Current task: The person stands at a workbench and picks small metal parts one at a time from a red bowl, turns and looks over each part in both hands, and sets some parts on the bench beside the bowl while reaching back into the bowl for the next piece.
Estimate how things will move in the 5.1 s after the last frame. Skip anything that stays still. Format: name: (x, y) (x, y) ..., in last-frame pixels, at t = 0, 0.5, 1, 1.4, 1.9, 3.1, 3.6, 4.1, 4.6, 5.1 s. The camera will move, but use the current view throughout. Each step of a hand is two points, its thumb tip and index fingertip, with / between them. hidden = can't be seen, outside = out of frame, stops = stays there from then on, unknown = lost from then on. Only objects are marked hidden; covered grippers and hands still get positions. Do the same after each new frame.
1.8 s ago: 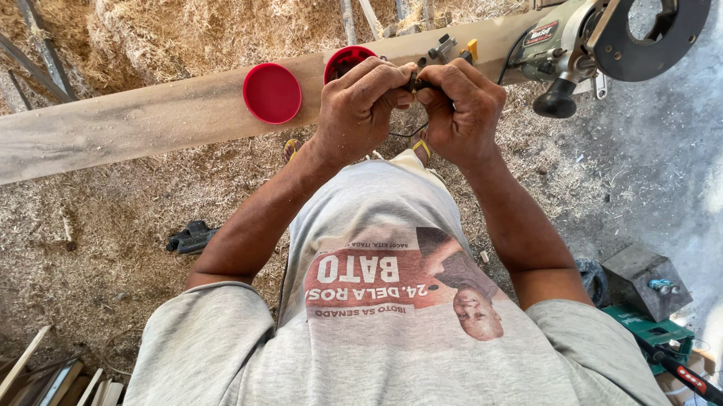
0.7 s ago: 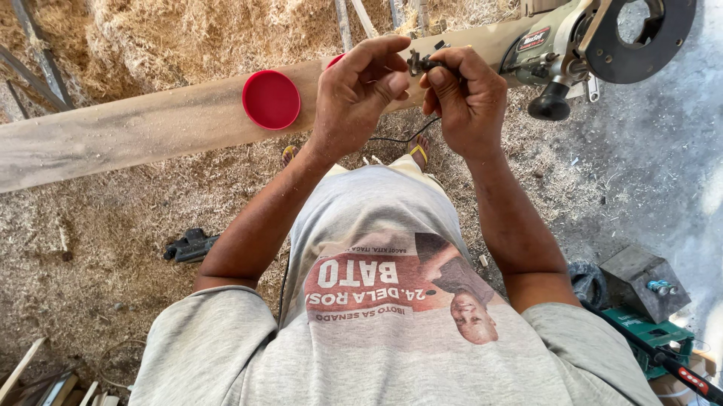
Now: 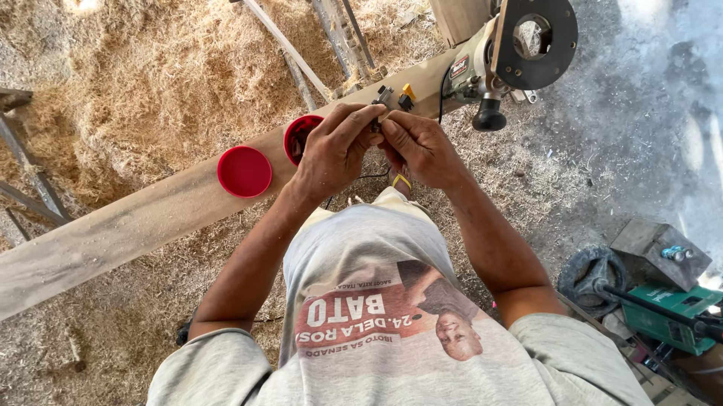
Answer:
steel router bit with disc cutter: (376, 124) (374, 140) (357, 127) (344, 118) (371, 124) (351, 97) (344, 65) (344, 57) (347, 60) (364, 83)
small black collet sleeve: hidden hidden hidden (396, 133) (398, 124) (407, 109) (375, 64) (373, 59) (381, 55) (399, 61)
left hand: (380, 134)/(380, 106) (382, 142)/(371, 140) (374, 138)/(369, 147) (326, 103)/(339, 137) (350, 113)/(358, 140) (320, 90)/(350, 119) (317, 71)/(364, 72) (311, 64)/(360, 64) (346, 85)/(343, 60) (373, 100)/(345, 70)
right hand: (388, 125)/(378, 144) (386, 143)/(384, 162) (381, 147)/(383, 152) (393, 133)/(397, 129) (397, 123)/(394, 112) (411, 114)/(411, 101) (390, 69)/(385, 57) (389, 60)/(382, 54) (389, 64)/(394, 44) (398, 72)/(412, 48)

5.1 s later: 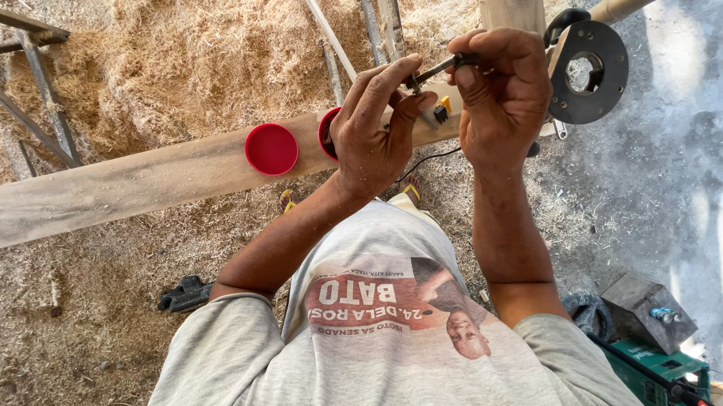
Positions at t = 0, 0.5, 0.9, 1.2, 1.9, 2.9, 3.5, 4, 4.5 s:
steel router bit with disc cutter: (427, 74) (429, 87) (429, 84) (429, 84) (425, 86) (454, 132) (594, 200) (619, 227) (559, 206)
small black collet sleeve: (465, 60) (464, 77) (465, 78) (468, 78) (451, 87) hidden hidden hidden hidden
left hand: (430, 92)/(413, 57) (434, 102)/(415, 72) (429, 96)/(411, 73) (428, 93)/(409, 71) (423, 96)/(407, 74) (450, 140)/(464, 127) (592, 208)/(598, 201) (622, 240)/(639, 220) (560, 215)/(562, 197)
right hand: (462, 70)/(482, 49) (461, 86)/(484, 61) (464, 83)/(483, 60) (468, 84)/(488, 63) (460, 93)/(456, 70) (461, 142)/(455, 136) (599, 219)/(586, 209) (620, 241)/(602, 238) (573, 218)/(556, 223)

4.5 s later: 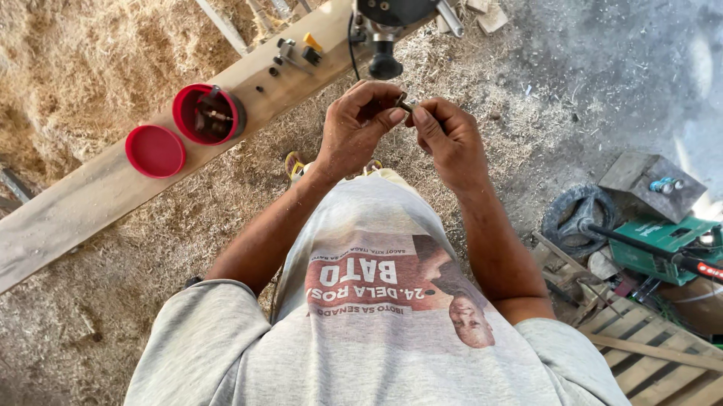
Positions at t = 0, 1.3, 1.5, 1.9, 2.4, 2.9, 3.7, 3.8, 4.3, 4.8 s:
steel router bit with disc cutter: (403, 104) (142, 80) (144, 71) (175, 65) (187, 58) (170, 44) (172, 48) (175, 49) (184, 54) (186, 48)
left hand: (404, 114)/(401, 92) (136, 96)/(126, 59) (141, 92)/(123, 49) (171, 87)/(147, 42) (170, 81)/(146, 33) (158, 66)/(157, 38) (147, 59)/(171, 47) (151, 58)/(179, 48) (170, 61)/(201, 64) (166, 58)/(203, 56)
right hand: (421, 112)/(412, 124) (157, 66)/(169, 87) (163, 54)/(177, 77) (199, 46)/(201, 69) (205, 45)/(215, 70) (203, 29)/(200, 42) (190, 49)/(185, 35) (189, 49)/(187, 36) (187, 58)/(180, 42) (192, 42)/(182, 43)

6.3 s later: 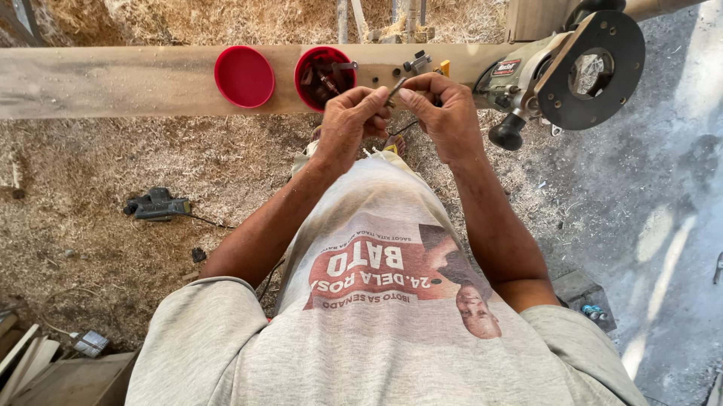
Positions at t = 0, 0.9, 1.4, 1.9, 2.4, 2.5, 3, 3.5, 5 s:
steel router bit with disc cutter: (394, 90) (304, 59) (319, 67) hidden hidden hidden hidden hidden hidden
small black collet sleeve: hidden hidden hidden hidden (433, 123) (433, 124) (419, 116) (409, 116) (383, 84)
steel router bit with disc cutter: hidden hidden hidden hidden (346, 84) (346, 85) (346, 84) (345, 85) (369, 95)
left hand: (379, 87)/(386, 99) (302, 59)/(296, 64) (319, 67)/(312, 71) (342, 85)/(337, 72) (341, 85)/(341, 81) (344, 87)/(345, 85) (341, 82)/(349, 80) (340, 83)/(349, 81) (361, 97)/(368, 95)
right hand: (405, 93)/(404, 92) (393, 100)/(390, 101) (406, 101)/(403, 99) (410, 111)/(409, 111) (418, 119)/(418, 112) (418, 120)/(417, 113) (409, 117)/(406, 110) (403, 117)/(400, 110) (383, 87)/(382, 76)

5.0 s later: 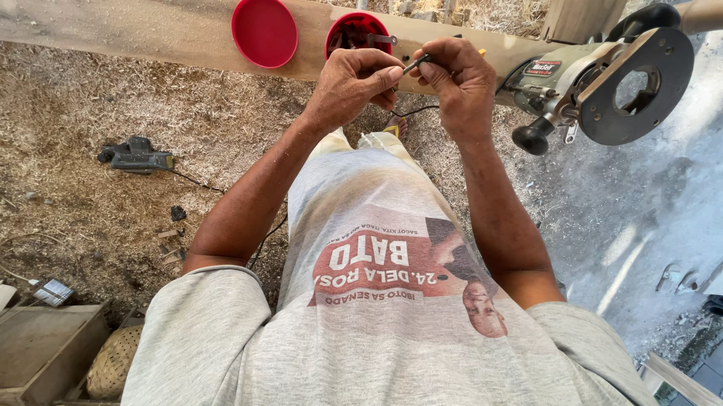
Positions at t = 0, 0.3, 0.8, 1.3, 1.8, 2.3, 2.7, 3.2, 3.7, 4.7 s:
small black collet sleeve: (425, 59) (426, 63) (432, 69) (440, 68) (478, 41) (455, 81) (442, 103) (428, 100) (418, 85) (412, 77)
steel router bit with disc cutter: (407, 69) (411, 71) (411, 75) (421, 73) (402, 53) (333, 43) (330, 50) (337, 63) (395, 85) (398, 76)
left hand: (398, 70)/(403, 69) (402, 64)/(411, 67) (403, 57)/(413, 69) (414, 58)/(420, 70) (385, 34)/(399, 51) (327, 39)/(332, 41) (322, 45)/(327, 49) (329, 63)/(336, 60) (385, 82)/(390, 79) (390, 65)/(391, 69)
right hand: (424, 61)/(426, 49) (428, 66)/(430, 54) (433, 71)/(436, 61) (440, 70)/(440, 59) (488, 44)/(491, 44) (485, 81)/(481, 78) (438, 106)/(439, 99) (426, 104)/(424, 91) (414, 84)/(418, 70) (399, 85)/(421, 56)

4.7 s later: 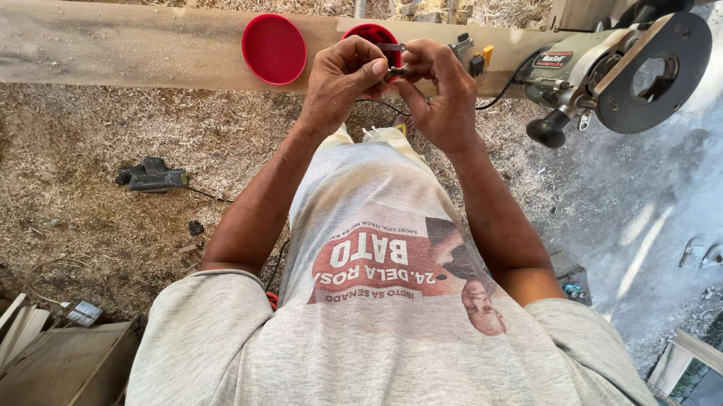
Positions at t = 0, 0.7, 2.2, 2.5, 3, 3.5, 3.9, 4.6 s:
small black collet sleeve: (403, 71) (415, 63) (408, 52) (405, 51) (402, 52) (401, 53) (423, 22) (387, 47)
steel router bit with disc cutter: (389, 71) (399, 65) (383, 55) (381, 54) (380, 55) (379, 55) (354, 19) (358, 46)
left hand: (380, 61)/(381, 64) (395, 56)/(396, 57) (366, 50)/(374, 52) (366, 48)/(374, 50) (365, 49)/(373, 49) (365, 49)/(373, 48) (334, 15)/(341, 15) (335, 37)/(344, 39)
right hand: (390, 80)/(410, 49) (407, 66)/(413, 59) (404, 56)/(406, 45) (402, 55)/(404, 43) (398, 58)/(401, 41) (396, 60)/(399, 42) (423, 27)/(424, 15) (385, 53)/(386, 41)

